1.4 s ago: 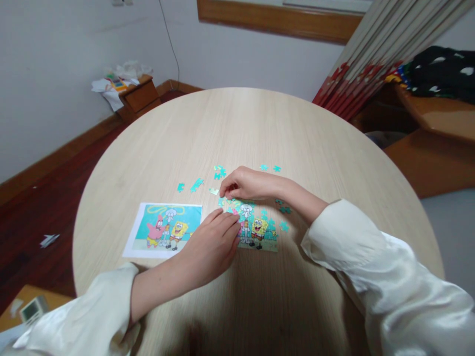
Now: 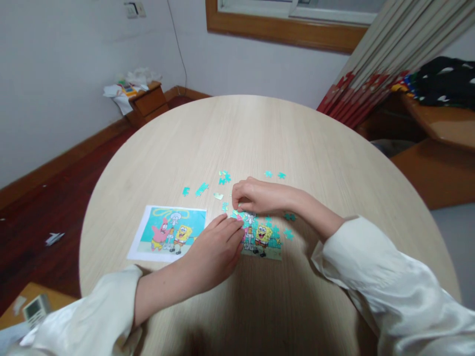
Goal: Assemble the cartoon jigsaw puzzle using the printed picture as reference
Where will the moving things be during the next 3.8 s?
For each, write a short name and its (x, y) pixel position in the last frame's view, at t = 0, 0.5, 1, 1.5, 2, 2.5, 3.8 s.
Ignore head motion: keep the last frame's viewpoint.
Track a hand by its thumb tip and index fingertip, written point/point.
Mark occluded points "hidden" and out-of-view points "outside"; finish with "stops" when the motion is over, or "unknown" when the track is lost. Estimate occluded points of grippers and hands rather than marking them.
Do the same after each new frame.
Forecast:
pale green jigsaw piece: (235, 211) (237, 207) (240, 204) (240, 180) stops
left hand: (240, 240)/(247, 238) (239, 240)/(245, 241) (239, 240)/(245, 242) (243, 238)/(245, 242) (245, 238)/(250, 234) (236, 223)/(227, 238) (240, 226)/(236, 232)
right hand: (239, 208)/(237, 214) (241, 208)/(235, 213) (242, 209)/(239, 213) (241, 179)/(242, 179) (302, 202)/(299, 206) (309, 212)/(302, 212) (321, 207)/(311, 202)

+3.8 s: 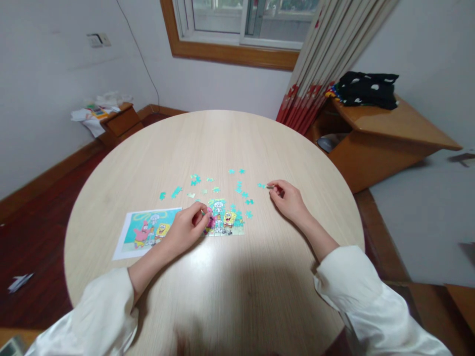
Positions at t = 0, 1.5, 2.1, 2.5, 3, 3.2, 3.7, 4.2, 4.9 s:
left hand: (208, 213)/(206, 219) (208, 199)/(206, 204) (210, 204)/(209, 211) (206, 208)/(203, 215) (210, 217)/(215, 213) (210, 219)/(215, 215) (214, 224)/(220, 217) (218, 235)/(227, 223) (217, 235)/(228, 223)
right hand: (272, 190)/(266, 188) (272, 190)/(267, 186) (273, 189)/(266, 186) (275, 188)/(266, 186) (258, 200)/(251, 201) (254, 204)/(249, 200) (252, 211)/(247, 206) (252, 211)/(244, 212) (256, 208)/(249, 212)

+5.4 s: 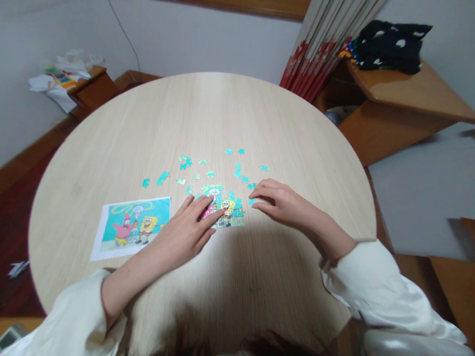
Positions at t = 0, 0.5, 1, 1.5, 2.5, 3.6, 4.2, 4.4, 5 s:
right hand: (253, 203)/(248, 203) (251, 203)/(246, 203) (250, 202)/(244, 202) (251, 200)/(244, 195) (250, 200)/(245, 197) (250, 200)/(240, 191) (249, 200)/(241, 195) (249, 200)/(242, 196) (249, 198)/(246, 195)

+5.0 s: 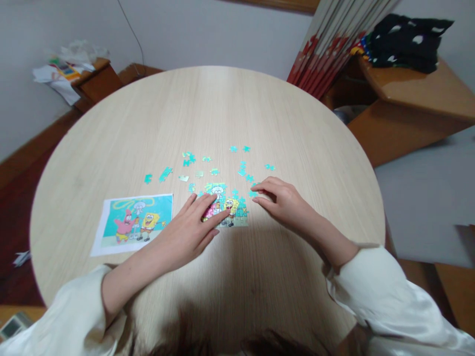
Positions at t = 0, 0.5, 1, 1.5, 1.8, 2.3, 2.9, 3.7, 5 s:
turquoise jigsaw piece: (253, 195) (253, 195) (253, 195) (252, 196) (243, 188) (230, 192) (229, 195) stops
left hand: (214, 226)/(228, 212) (214, 226)/(228, 212) (214, 227)/(229, 213) (214, 227)/(229, 213) (215, 227)/(229, 212) (215, 227)/(228, 213) (215, 226)/(230, 213) (215, 227)/(229, 213) (220, 218)/(228, 202)
right hand: (253, 197)/(250, 194) (253, 197)/(251, 193) (253, 198)/(253, 194) (253, 198)/(252, 196) (246, 186)/(245, 188) (229, 192)/(228, 195) (232, 192)/(228, 196) (239, 184)/(236, 189) (263, 178)/(253, 179)

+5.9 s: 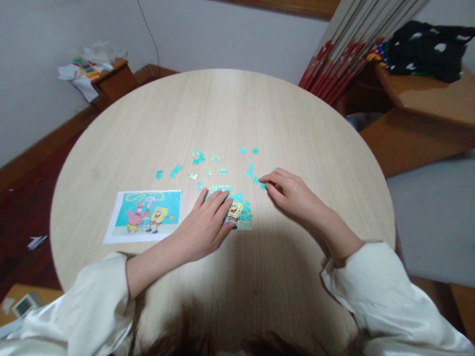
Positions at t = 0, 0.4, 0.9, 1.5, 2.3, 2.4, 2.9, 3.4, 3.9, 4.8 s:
left hand: (232, 221)/(235, 203) (221, 207)/(229, 201) (227, 219)/(237, 206) stops

